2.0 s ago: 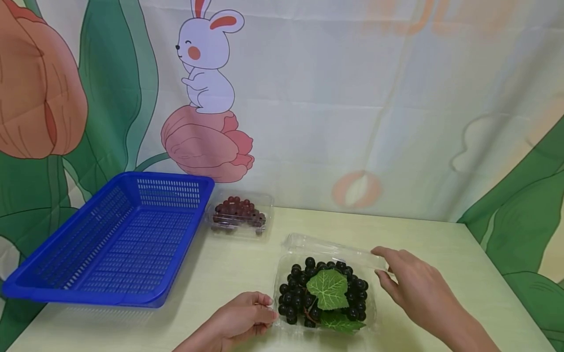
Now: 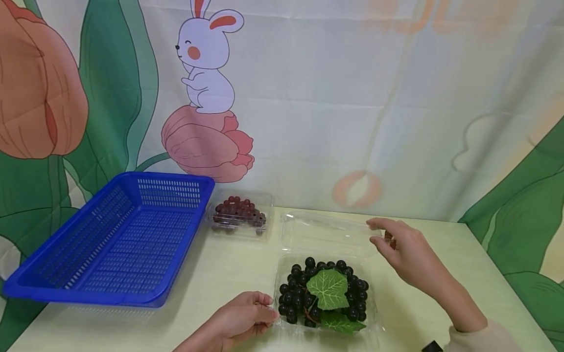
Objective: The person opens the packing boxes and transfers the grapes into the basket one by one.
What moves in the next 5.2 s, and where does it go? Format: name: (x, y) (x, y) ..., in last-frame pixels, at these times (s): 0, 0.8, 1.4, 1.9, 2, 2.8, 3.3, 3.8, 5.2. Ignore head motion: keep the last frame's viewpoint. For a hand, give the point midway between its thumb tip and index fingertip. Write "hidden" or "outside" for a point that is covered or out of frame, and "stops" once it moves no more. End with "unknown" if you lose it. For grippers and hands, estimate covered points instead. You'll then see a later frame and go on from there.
right hand: (352, 226) (354, 216) (358, 215) (357, 212) (356, 212) (352, 220) (349, 225) (347, 233) (345, 246)

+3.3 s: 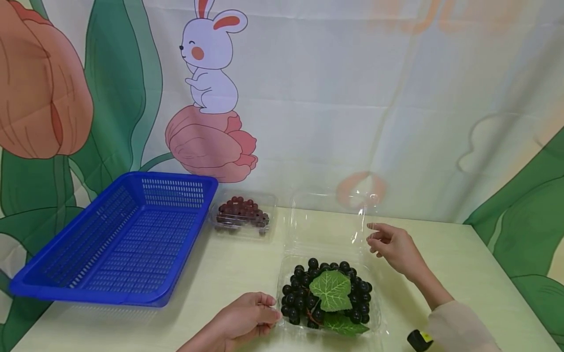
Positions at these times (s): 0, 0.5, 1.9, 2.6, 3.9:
right hand: (352, 226) (350, 234) (348, 247) (348, 245) (354, 253)

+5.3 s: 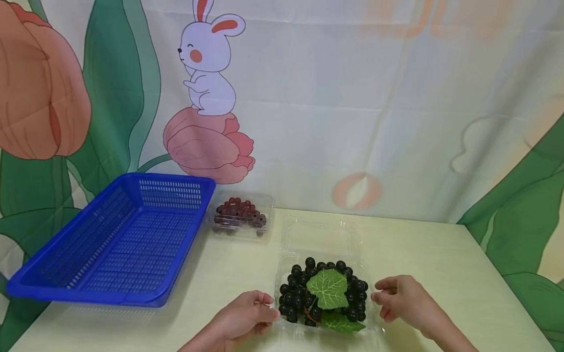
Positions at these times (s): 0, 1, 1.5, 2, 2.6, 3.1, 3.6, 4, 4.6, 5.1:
left hand: (270, 293) (280, 292) (293, 294) (304, 300) (305, 302) (308, 306) (311, 306) (311, 305) (309, 291) (308, 276)

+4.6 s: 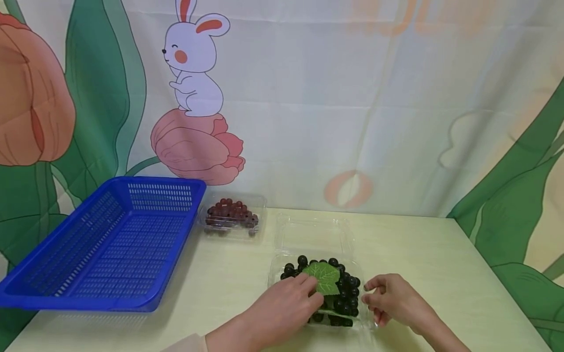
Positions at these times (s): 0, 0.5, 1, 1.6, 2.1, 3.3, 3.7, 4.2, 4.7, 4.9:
bunch of black grapes with green leaves: (317, 290) (319, 290) (318, 289) (318, 289) (316, 288) (315, 281) (317, 278) (321, 268) (328, 259) (331, 256)
left hand: (302, 289) (300, 274) (298, 278) (295, 279) (293, 274) (302, 247) (307, 242) (314, 235) (327, 221) (332, 214)

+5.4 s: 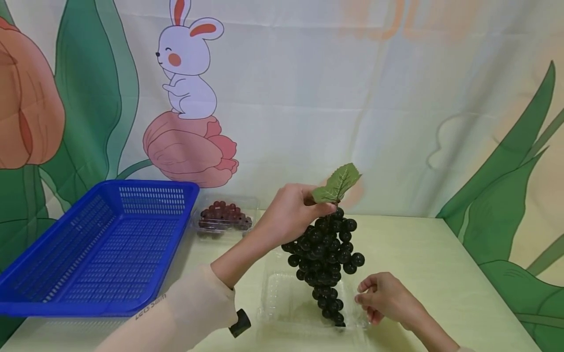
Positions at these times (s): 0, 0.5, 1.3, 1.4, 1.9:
bunch of black grapes with green leaves: (323, 249) (319, 239) (300, 224) (296, 222) (273, 209)
left hand: (324, 203) (321, 194) (301, 181) (298, 178) (272, 163)

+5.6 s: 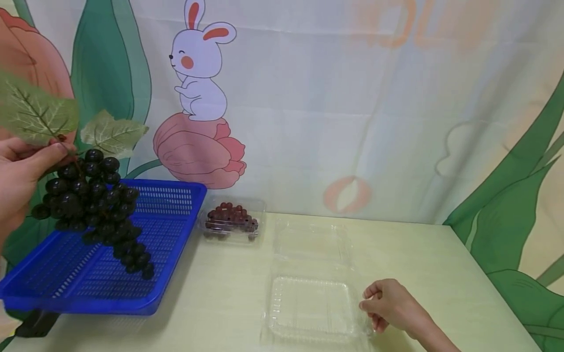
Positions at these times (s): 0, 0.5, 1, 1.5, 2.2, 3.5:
bunch of black grapes with green leaves: (93, 203) (92, 229) (104, 238) (118, 235) (139, 226) (156, 226)
left hand: (83, 148) (90, 170) (104, 188) (125, 188) (146, 186) (161, 188)

